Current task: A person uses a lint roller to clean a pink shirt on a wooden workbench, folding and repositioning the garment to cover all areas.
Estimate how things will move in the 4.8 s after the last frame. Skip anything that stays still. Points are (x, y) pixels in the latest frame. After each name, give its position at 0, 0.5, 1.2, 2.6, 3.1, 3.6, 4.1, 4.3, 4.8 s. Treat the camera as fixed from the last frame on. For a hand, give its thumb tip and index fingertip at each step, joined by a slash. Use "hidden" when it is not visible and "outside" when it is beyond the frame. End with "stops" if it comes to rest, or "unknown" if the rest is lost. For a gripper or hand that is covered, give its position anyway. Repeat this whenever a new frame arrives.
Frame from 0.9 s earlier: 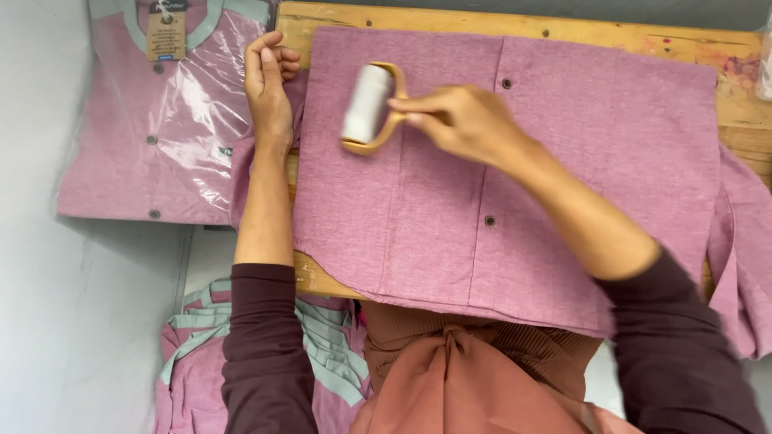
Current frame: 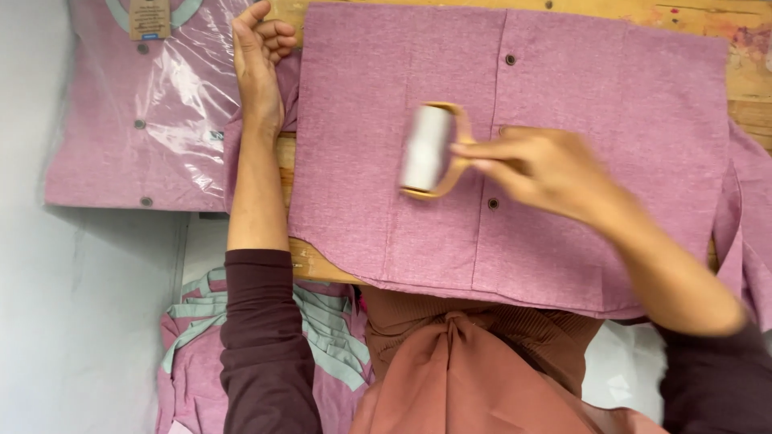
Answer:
lint roller with yellow handle: (443, 151) (338, 183) (373, 241) (473, 241) (438, 14) (609, 217) (594, 36) (591, 141) (659, 183)
left hand: (235, 27)/(269, 5) (223, 31)/(269, 8) (228, 31)/(286, 23) (273, 25)/(296, 21) (317, 50)/(315, 37) (317, 56)/(323, 34) (323, 49)/(321, 40) stops
right hand: (478, 167)/(453, 154) (373, 201)/(352, 184) (421, 264)/(387, 242) (499, 287)/(483, 233) (444, 54)/(445, 23) (609, 271)/(607, 218) (576, 83)/(598, 39) (581, 191)/(592, 147) (657, 224)/(660, 187)

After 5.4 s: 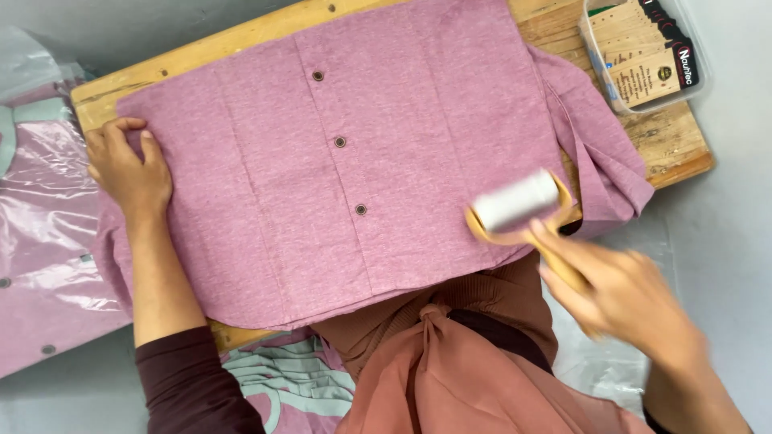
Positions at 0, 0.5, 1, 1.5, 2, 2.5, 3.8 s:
lint roller with yellow handle: (525, 217) (506, 20) (551, 198) (411, 70) (464, 178) (380, 72) (417, 177)
right hand: (548, 267)/(535, 222) (511, 61)/(508, 36) (569, 252)/(564, 211) (428, 109)/(414, 77) (487, 228)/(471, 184) (398, 108)/(380, 74) (444, 224)/(424, 184)

